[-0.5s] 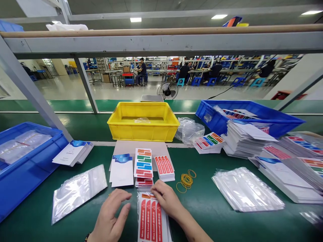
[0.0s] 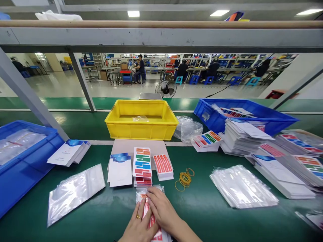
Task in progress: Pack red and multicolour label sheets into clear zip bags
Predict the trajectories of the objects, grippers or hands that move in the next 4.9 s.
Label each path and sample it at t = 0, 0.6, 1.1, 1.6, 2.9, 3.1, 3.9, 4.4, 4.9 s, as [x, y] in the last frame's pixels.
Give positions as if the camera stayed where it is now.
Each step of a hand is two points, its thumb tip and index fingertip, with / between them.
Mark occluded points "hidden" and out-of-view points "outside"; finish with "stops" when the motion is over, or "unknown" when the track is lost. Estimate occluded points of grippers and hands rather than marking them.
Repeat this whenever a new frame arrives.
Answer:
clear zip bag: hidden [75, 193] [77, 191] [106, 215] [117, 211] [120, 231] [115, 226] hidden hidden
white card with blue top: [121, 169] [121, 169] [121, 169] [121, 169] [121, 169] [121, 169] [114, 184] [121, 216] hidden
multicolour label sheet: [142, 162] [142, 162] [142, 162] [142, 162] [142, 162] [142, 162] [142, 162] [141, 162] [126, 213]
left hand: [156, 229]/[161, 214] [89, 193]/[93, 192] [82, 199]/[86, 197] [115, 226]/[114, 232] [122, 205]/[117, 222] [117, 215]/[124, 214] [102, 194]/[115, 203] [120, 205]/[127, 202] [126, 196]/[134, 199]
right hand: [151, 201]/[145, 194] [158, 197]/[155, 191] unknown

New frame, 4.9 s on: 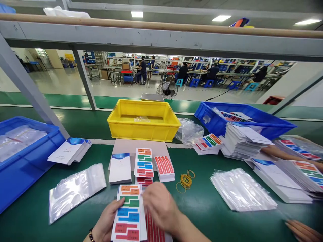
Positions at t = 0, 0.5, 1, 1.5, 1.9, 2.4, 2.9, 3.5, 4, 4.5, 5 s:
clear zip bag: hidden hidden hidden hidden hidden hidden [157, 230] [157, 226] [153, 211] [153, 209] [154, 211]
multicolour label sheet: [128, 214] [137, 216] [139, 215] [138, 185] [140, 187] [143, 193] hidden hidden hidden hidden hidden
red label sheet: [164, 165] [163, 163] [163, 165] [140, 206] [142, 214] [146, 221] [167, 197] [163, 201] [153, 212] stops
left hand: [128, 197]/[136, 200] [139, 201]/[140, 206] [136, 194]/[145, 199] [140, 196]/[146, 198] [143, 205]/[148, 202] [149, 216]/[153, 213] [153, 237]/[156, 240] [147, 231]/[156, 236] [141, 227]/[150, 232] [138, 222]/[149, 217] [139, 221]/[144, 228]
right hand: [147, 199]/[142, 196] [159, 168]/[162, 169] [171, 167]/[166, 166] [139, 225]/[135, 227] [153, 201]/[149, 199] [152, 199]/[155, 188] [186, 189]/[186, 180] [174, 192]/[172, 186] [166, 225]/[164, 211] [163, 220]/[153, 215] [169, 221]/[165, 230]

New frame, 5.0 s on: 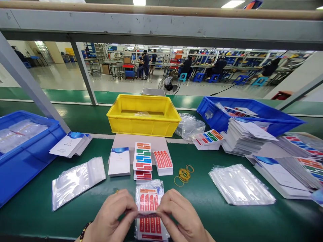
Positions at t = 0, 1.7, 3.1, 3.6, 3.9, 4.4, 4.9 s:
clear zip bag: [79, 183] [79, 183] [77, 181] [114, 202] [114, 206] [125, 204] [126, 216]
left hand: [134, 210]/[139, 216] [143, 220]/[146, 221] [79, 186]/[80, 193] [121, 211]/[120, 215] [122, 196]/[120, 210] [127, 203]/[119, 215] [117, 205]/[126, 205]
right hand: [163, 211]/[159, 219] [155, 219]/[153, 229] unknown

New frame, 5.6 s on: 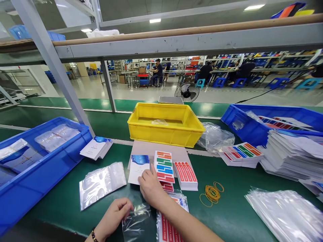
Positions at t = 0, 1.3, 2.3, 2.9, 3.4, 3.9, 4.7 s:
clear zip bag: [137, 222] hidden hidden hidden hidden hidden [183, 228]
white card with blue top: [139, 169] [139, 190] [144, 188] [146, 188] [149, 195] hidden hidden
multicolour label sheet: [165, 166] [147, 214] [152, 213] [158, 188] [162, 195] [161, 197] hidden
red label sheet: [185, 172] [183, 171] [187, 172] [159, 214] [160, 220] [162, 223] [178, 202]
left hand: [133, 201]/[133, 214] [145, 198]/[149, 204] [152, 200]/[153, 207] [151, 198]/[159, 208] [162, 216]/[166, 217] [166, 221]/[169, 225] [166, 228]/[172, 233]
right hand: [142, 184]/[140, 183] [185, 173]/[185, 175] [187, 175]/[195, 170] [167, 207]/[170, 216] [176, 200]/[173, 198] [173, 198]/[175, 194] [197, 192]/[192, 192]

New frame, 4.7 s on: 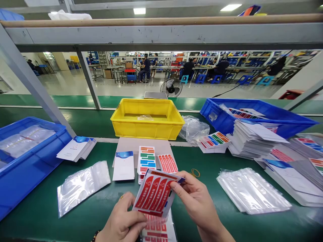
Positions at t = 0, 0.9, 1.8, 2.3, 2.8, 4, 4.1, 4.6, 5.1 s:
clear zip bag: [154, 218] [155, 209] [154, 200] [154, 205] [154, 218] [160, 220] [160, 219] [163, 221] hidden
red label sheet: [155, 194] [154, 206] [154, 201] [154, 206] [154, 222] [159, 221] [159, 220] [162, 222] hidden
stack of bagged label sheets: [158, 231] [158, 231] [158, 231] [158, 231] [158, 231] [173, 238] [174, 237] outside outside
left hand: [143, 220]/[149, 223] [142, 215]/[146, 221] [134, 209]/[143, 197] [142, 213]/[142, 224] [145, 211]/[145, 190] outside/[168, 210] outside/[169, 211] outside/[171, 214] [152, 220]/[136, 188]
right hand: [170, 182]/[167, 183] [161, 216]/[154, 207] [163, 209]/[156, 210] [160, 214]/[158, 224] [157, 191]/[157, 197] [158, 190]/[163, 192] [158, 191]/[164, 193] [166, 193]/[165, 184] [169, 215]/[167, 198]

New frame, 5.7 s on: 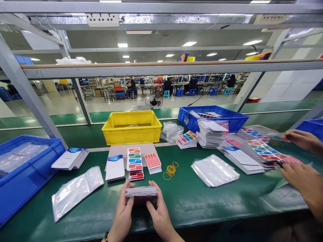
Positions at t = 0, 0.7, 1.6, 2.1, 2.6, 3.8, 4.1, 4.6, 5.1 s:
stack of bagged label sheets: [141, 196] [143, 192] [145, 131] [143, 137] stops
clear zip bag: [78, 192] [78, 192] [78, 192] [78, 192] [78, 192] [78, 192] [78, 192] [85, 188] [86, 188]
left hand: [132, 193]/[128, 179] [135, 188]/[136, 183] [139, 129]/[141, 127] unknown
right hand: [149, 199]/[152, 182] [148, 199]/[151, 177] [148, 138]/[147, 136] [145, 139]/[144, 137] [146, 139]/[146, 136] [152, 170]/[151, 168] [149, 173]/[148, 174] stops

